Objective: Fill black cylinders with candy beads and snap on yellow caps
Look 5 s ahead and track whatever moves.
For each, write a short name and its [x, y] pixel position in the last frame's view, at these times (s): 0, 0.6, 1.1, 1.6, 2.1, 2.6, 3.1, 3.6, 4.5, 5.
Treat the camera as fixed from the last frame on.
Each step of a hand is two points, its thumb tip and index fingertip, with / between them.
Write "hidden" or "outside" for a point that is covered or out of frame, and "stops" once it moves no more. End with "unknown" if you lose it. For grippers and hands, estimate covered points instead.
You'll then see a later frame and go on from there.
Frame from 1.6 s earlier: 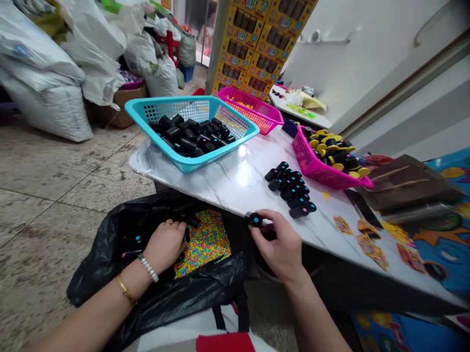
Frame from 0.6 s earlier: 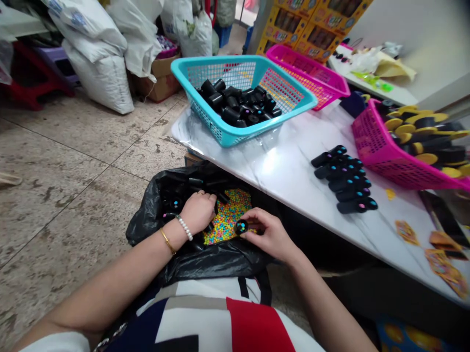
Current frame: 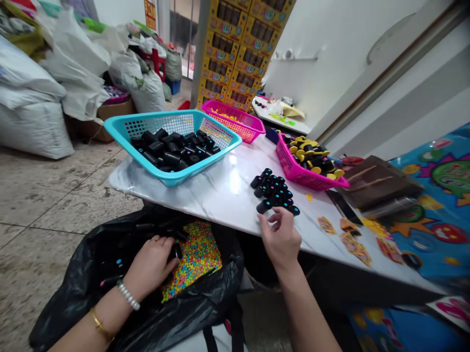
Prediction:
black cylinder with blue dot: [176, 251] [188, 261] [190, 265] [193, 270] [184, 280] [239, 233] [266, 209] stops
black cylinder with blue dot: hidden hidden hidden [179, 260] [175, 257] [179, 259] [180, 257] [186, 254] [183, 273] [239, 245]
left hand: [176, 255]/[176, 246] [189, 260]/[184, 254] [162, 275]/[166, 272] [172, 267]/[179, 255] [166, 261]/[171, 253] [172, 265]/[182, 253] [176, 263]/[184, 252] [182, 265]/[180, 251] [166, 261]/[171, 251] [167, 264]/[176, 256]
right hand: [261, 216]/[271, 207] [204, 265]/[188, 248] [191, 277]/[192, 279] [198, 275]/[190, 263] [188, 279]/[182, 279] [236, 241]/[245, 227] [255, 222]/[261, 232] [184, 255]/[184, 244] [187, 277]/[176, 269] [240, 253]/[242, 237]

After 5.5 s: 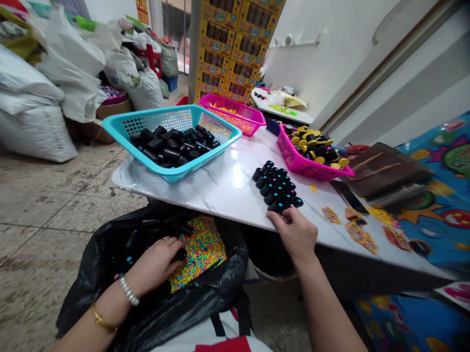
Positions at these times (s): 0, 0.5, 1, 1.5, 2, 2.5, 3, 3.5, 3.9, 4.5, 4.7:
black cylinder with blue dot: [179, 254] [190, 252] [183, 267] [201, 255] [188, 274] [213, 245] [289, 214] [275, 207] hidden hidden hidden
black cylinder with blue dot: hidden hidden hidden hidden hidden [188, 252] [246, 210] [258, 189] hidden hidden hidden
left hand: [179, 257]/[186, 250] [185, 260]/[191, 244] [170, 237]/[171, 231] [177, 246]/[182, 242] [173, 243]/[177, 240] [195, 265]/[204, 241] [246, 217]/[248, 209] [262, 210]/[248, 176] [273, 208]/[253, 167] [272, 200]/[264, 161] [272, 200]/[262, 160]
right hand: [272, 210]/[283, 217] [188, 261]/[189, 250] [192, 261]/[184, 264] [202, 263]/[198, 249] [197, 271]/[185, 270] [213, 265]/[213, 244] [287, 230]/[293, 216] [281, 221]/[305, 195] [275, 214]/[299, 186] [272, 203]/[296, 181] [272, 202]/[293, 180]

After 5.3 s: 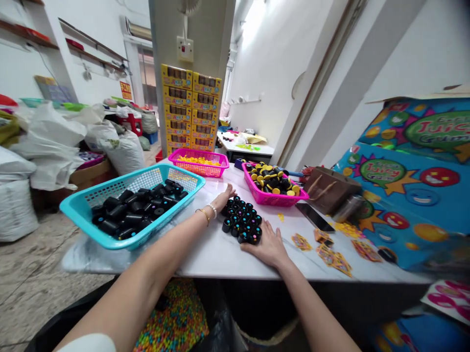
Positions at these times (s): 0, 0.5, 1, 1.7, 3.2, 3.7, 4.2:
black cylinder with blue dot: hidden hidden hidden [133, 351] [180, 320] [238, 254] [235, 250]
left hand: [230, 184]/[237, 191] [218, 218]/[216, 211] outside outside outside/[140, 351] outside/[146, 351] outside/[143, 323]
right hand: [243, 245]/[257, 218] [244, 244]/[262, 218] [216, 279]/[214, 257] [145, 348]/outside [184, 325]/[177, 310] [235, 259]/[245, 255] outside

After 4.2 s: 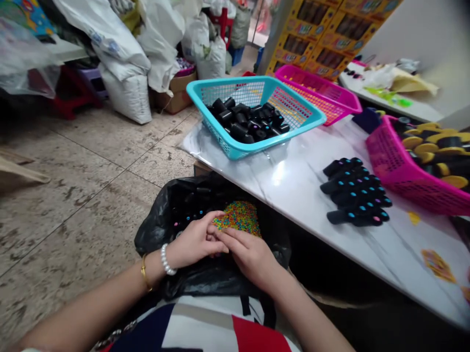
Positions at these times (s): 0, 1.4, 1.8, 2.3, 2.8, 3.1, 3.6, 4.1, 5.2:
black cylinder with blue dot: hidden [230, 237] [228, 230] [242, 245] [364, 241] [359, 228] stops
left hand: [229, 248]/[227, 216] [212, 240]/[213, 230] [208, 230]/[207, 232] [209, 239]/[204, 234] [204, 248]/[206, 245] [207, 245]/[206, 243] [227, 235]/[226, 231] [215, 232]/[222, 223] [214, 226]/[224, 215]
right hand: [233, 247]/[218, 238] [232, 243]/[226, 233] [234, 233]/[225, 227] [243, 251]/[240, 239] [354, 245]/[368, 241] [352, 237]/[363, 243] [227, 241]/[223, 227] [235, 239]/[221, 235] [228, 239]/[224, 236]

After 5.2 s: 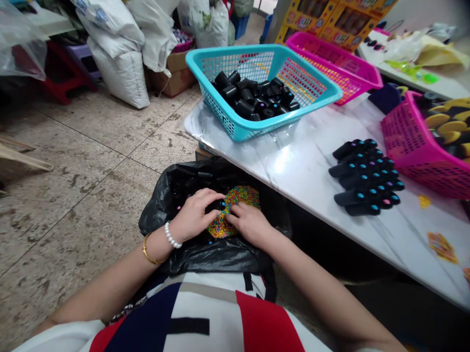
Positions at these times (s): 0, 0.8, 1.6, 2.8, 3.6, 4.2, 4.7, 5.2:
black cylinder with blue dot: hidden [280, 233] [244, 228] [272, 244] [362, 206] stops
black cylinder with blue dot: [219, 205] [223, 211] [221, 211] [223, 220] [233, 214] [235, 218] [237, 221] [224, 229]
left hand: [218, 209]/[228, 199] [221, 216]/[232, 208] [218, 215]/[229, 207] [222, 225]/[229, 216] [235, 223]/[234, 206] [226, 243]/[225, 247] [224, 247]/[225, 252] [213, 213]/[209, 215]
right hand: [231, 222]/[227, 219] [284, 238]/[277, 224] [247, 233]/[242, 223] [275, 252]/[274, 235] [325, 236]/[337, 222] [241, 217]/[233, 213] [240, 230]/[233, 216] [225, 232]/[217, 229]

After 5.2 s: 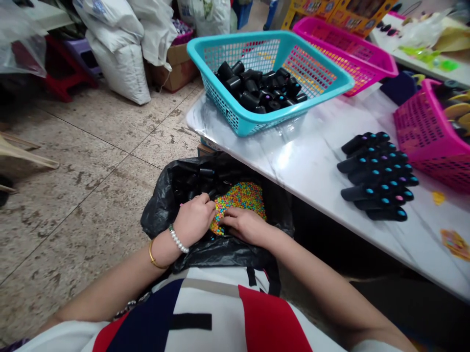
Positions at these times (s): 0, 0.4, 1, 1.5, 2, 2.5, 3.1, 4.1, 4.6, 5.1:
black cylinder with blue dot: [227, 226] [253, 228] [403, 212] [403, 212] [403, 212] [403, 212] [403, 212] [403, 212] hidden hidden
black cylinder with purple dot: hidden hidden [230, 210] [238, 221] [226, 219] [221, 213] [251, 209] [316, 236] [398, 204] [440, 206]
left hand: [216, 210]/[212, 212] [214, 206]/[214, 205] [227, 213]/[228, 206] [235, 225]/[237, 211] [213, 194]/[208, 200] [213, 196]/[211, 190] [215, 210]/[212, 212] [211, 213]/[213, 215] [220, 205]/[215, 208] [192, 205]/[194, 197]
right hand: [227, 229]/[220, 226] [254, 238]/[250, 220] [404, 224]/[423, 210] [244, 229]/[235, 207] [234, 218]/[220, 214] [223, 216]/[218, 211] [255, 216]/[250, 204] [324, 244]/[327, 229] [415, 214]/[420, 205] [276, 223]/[268, 217]

